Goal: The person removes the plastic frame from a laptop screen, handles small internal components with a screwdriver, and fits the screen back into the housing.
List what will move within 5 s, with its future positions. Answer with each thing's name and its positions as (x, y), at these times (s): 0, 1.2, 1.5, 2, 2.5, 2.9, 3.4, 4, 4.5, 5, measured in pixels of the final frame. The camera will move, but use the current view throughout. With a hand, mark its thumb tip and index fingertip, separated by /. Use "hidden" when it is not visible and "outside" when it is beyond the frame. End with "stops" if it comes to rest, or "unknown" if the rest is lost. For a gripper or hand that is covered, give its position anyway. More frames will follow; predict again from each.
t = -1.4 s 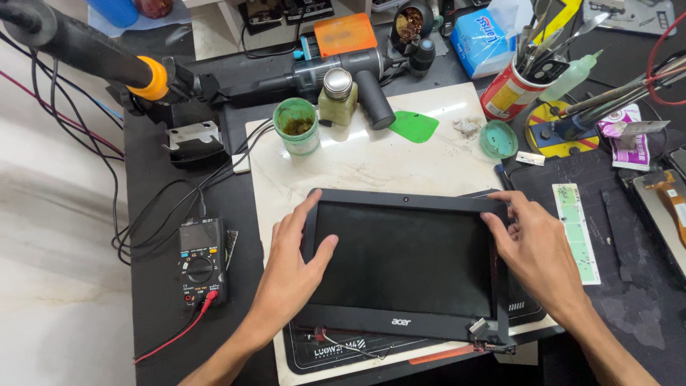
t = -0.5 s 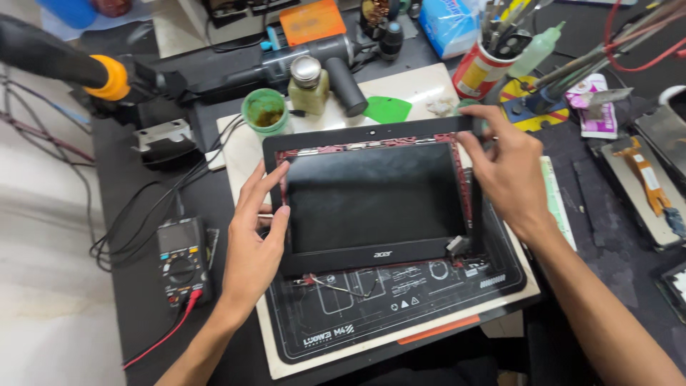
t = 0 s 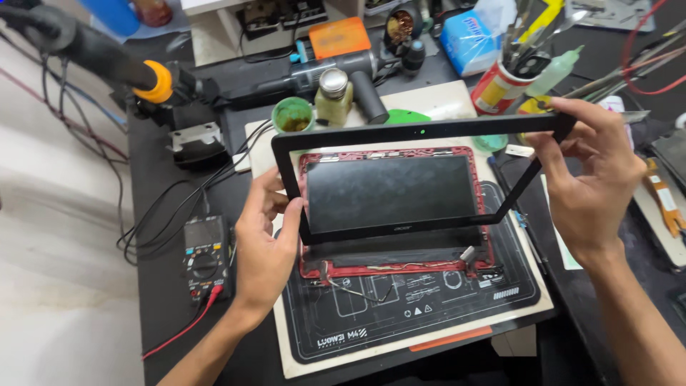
black plastic screen bezel: (409, 180) (555, 299) outside outside outside outside outside outside outside hidden
left hand: (304, 204)/(291, 168) (644, 164)/(660, 172) outside outside outside outside outside outside outside outside
right hand: (536, 127)/(559, 97) outside outside outside unknown

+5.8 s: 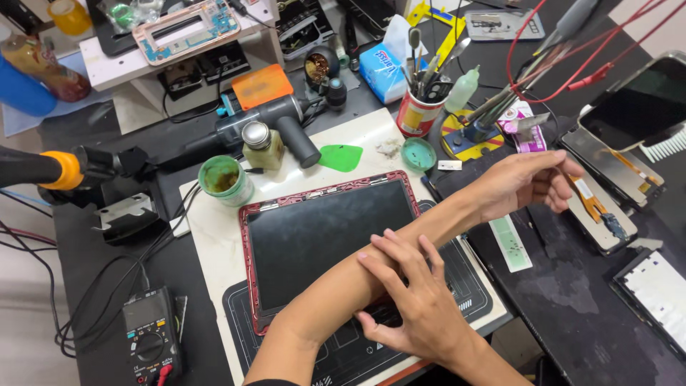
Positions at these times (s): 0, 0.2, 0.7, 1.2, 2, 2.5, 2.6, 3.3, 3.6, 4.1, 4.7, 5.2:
black and blue precision screwdriver: (437, 197) (437, 197) (437, 197) (437, 197) (437, 197) (437, 197) (437, 197) (437, 197) (437, 197) (437, 197) (461, 207) (492, 220)
left hand: (556, 152)/(578, 174) (539, 152)/(560, 172) (528, 148)/(548, 167) (519, 145)/(536, 164) (499, 145)/(515, 162) (472, 137)/(488, 149) (465, 136)/(480, 148) (387, 161)/(396, 176) (392, 221)/(384, 219) (402, 291)/(423, 260) (415, 300)/(414, 274) (411, 287)/(415, 255)
right hand: (372, 310)/(368, 259) (396, 289)/(368, 256) (399, 293)/(366, 265) (388, 298)/(359, 269) (383, 305)/(354, 271) (368, 304)/(331, 276) (366, 299)/(324, 276) (435, 219)/(426, 203) (443, 251)/(436, 242) (470, 231)/(467, 221) (462, 209)/(462, 194) (490, 234)/(538, 201)

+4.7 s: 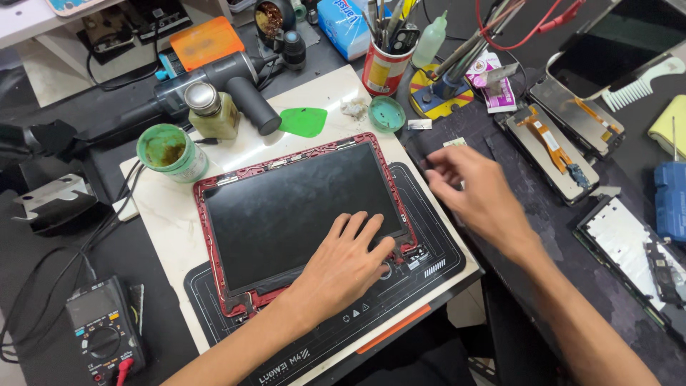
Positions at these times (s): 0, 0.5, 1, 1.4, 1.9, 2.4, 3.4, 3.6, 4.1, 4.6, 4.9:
black and blue precision screwdriver: (431, 172) (465, 186) (458, 188) (445, 189) (443, 190) (437, 190) (451, 183) (450, 188) (446, 181) (470, 155) (471, 156)
left hand: (384, 271)/(383, 245) (380, 258)/(384, 225) (382, 257)/(384, 224) (380, 258)/(385, 223) (397, 260)/(391, 220) (404, 216)/(407, 203) (405, 222)/(407, 208) (406, 223)/(406, 203) (408, 224)/(404, 204) (408, 221)/(401, 211) (411, 221)/(403, 212)
right hand: (431, 175)/(431, 160) (459, 199)/(509, 162) (452, 202)/(498, 168) (431, 204)/(473, 171) (461, 183)/(480, 166) (452, 190)/(462, 172) (465, 188)/(489, 164) (460, 195)/(486, 168) (454, 191)/(476, 155) (485, 145)/(521, 107) (491, 132)/(525, 90)

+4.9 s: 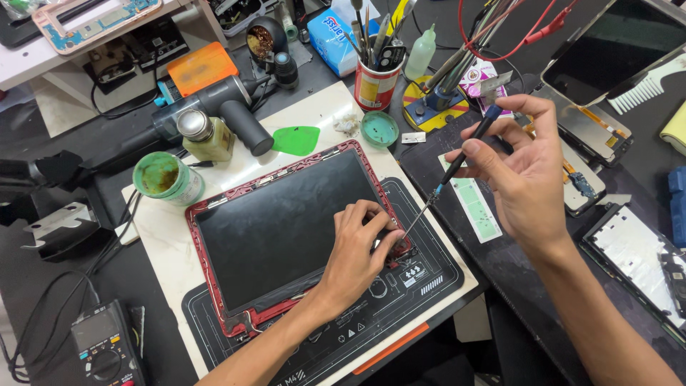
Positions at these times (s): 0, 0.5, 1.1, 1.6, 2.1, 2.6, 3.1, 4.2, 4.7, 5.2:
black and blue precision screwdriver: (452, 169) (458, 170) (503, 150) (521, 146) (526, 149) (512, 146) (569, 130) (495, 153) (490, 169) (473, 178)
left hand: (400, 235)/(392, 227) (398, 232)/(394, 225) (431, 209)/(431, 202) (458, 195)/(462, 188) (454, 199)/(466, 185) (436, 199)/(440, 187) (451, 186)/(455, 181) (468, 157)/(466, 166) (459, 153)/(458, 149) (444, 144)/(455, 137)
right hand: (470, 145)/(500, 102) (484, 144)/(511, 98) (523, 130)/(561, 79) (537, 124)/(572, 76) (544, 124)/(579, 76) (523, 131)/(570, 92) (588, 113)/(653, 80) (483, 171)/(500, 159) (480, 185)/(488, 179) (471, 192)/(471, 185)

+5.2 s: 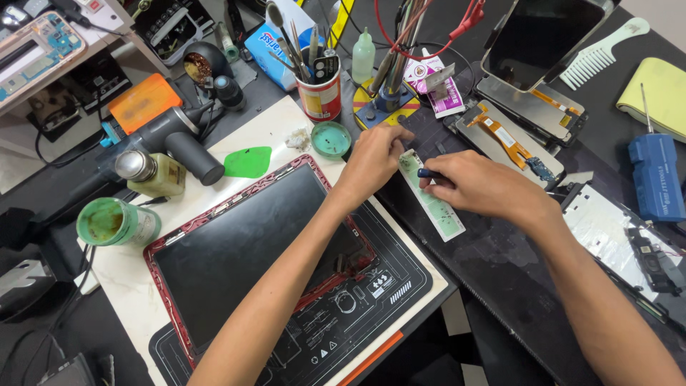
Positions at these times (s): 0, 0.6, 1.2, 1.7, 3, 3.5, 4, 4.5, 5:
black and blue precision screwdriver: (429, 175) (449, 156) (457, 146) (439, 140) (438, 138) (436, 183) (368, 243) (371, 240) (373, 265)
left hand: (398, 144)/(408, 135) (410, 142)/(407, 140) (412, 144)/(411, 148) (416, 145)/(417, 152) (384, 147)/(391, 136) (339, 269)/(337, 249) (331, 307)/(330, 285) (336, 289)/(331, 273) (358, 277)/(383, 250)
right hand: (427, 190)/(428, 182) (446, 171)/(444, 160) (451, 160)/(450, 148) (421, 155)/(428, 141) (434, 148)/(428, 137) (425, 188)/(430, 149) (382, 242)/(400, 211) (377, 248)/(394, 218) (371, 280)/(389, 256)

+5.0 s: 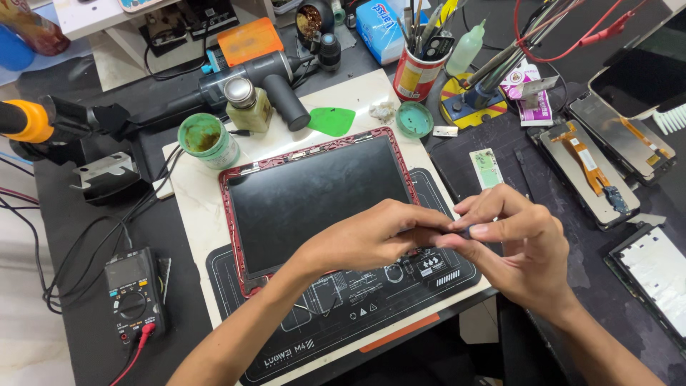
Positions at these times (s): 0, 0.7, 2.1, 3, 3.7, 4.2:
black and blue precision screwdriver: (459, 231) (460, 229) (248, 279) (229, 300) (213, 306) (217, 301)
left hand: (430, 242)/(461, 225) (448, 253)/(460, 226) (193, 255)/(216, 254) (209, 314)/(232, 288) (244, 312)/(232, 288) (241, 320)/(237, 288)
right hand: (449, 246)/(483, 224) (455, 249)/(493, 220) (266, 281)/(262, 257) (248, 310)/(233, 285) (223, 320)/(223, 289) (222, 321)/(217, 290)

